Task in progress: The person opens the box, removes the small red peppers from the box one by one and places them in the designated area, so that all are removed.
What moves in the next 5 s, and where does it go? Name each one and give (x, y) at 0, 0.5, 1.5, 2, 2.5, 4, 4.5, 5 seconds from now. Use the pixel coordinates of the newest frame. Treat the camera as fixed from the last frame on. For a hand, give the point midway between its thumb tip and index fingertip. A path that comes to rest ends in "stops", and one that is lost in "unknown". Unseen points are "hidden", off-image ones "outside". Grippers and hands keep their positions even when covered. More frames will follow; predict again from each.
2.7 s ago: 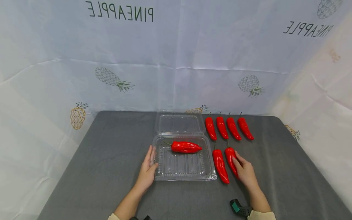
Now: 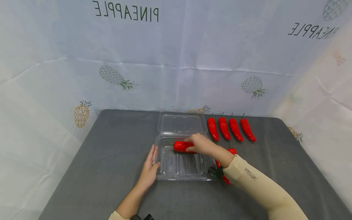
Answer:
red chili pepper: (188, 147) (186, 151) (183, 153) (184, 149) (191, 152) (243, 159) (252, 159) (253, 160)
right hand: (185, 149) (181, 153) (175, 155) (177, 148) (187, 149) (246, 153) (256, 153) (256, 155)

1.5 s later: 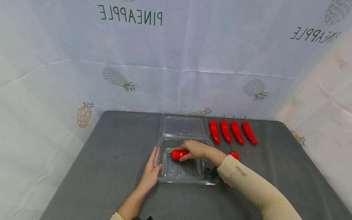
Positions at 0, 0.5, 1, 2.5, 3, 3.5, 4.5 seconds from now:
red chili pepper: (185, 155) (186, 151) (192, 153) (245, 162) (253, 162) (254, 163) (253, 167)
right hand: (177, 157) (179, 150) (189, 150) (248, 156) (257, 156) (258, 157) (258, 161)

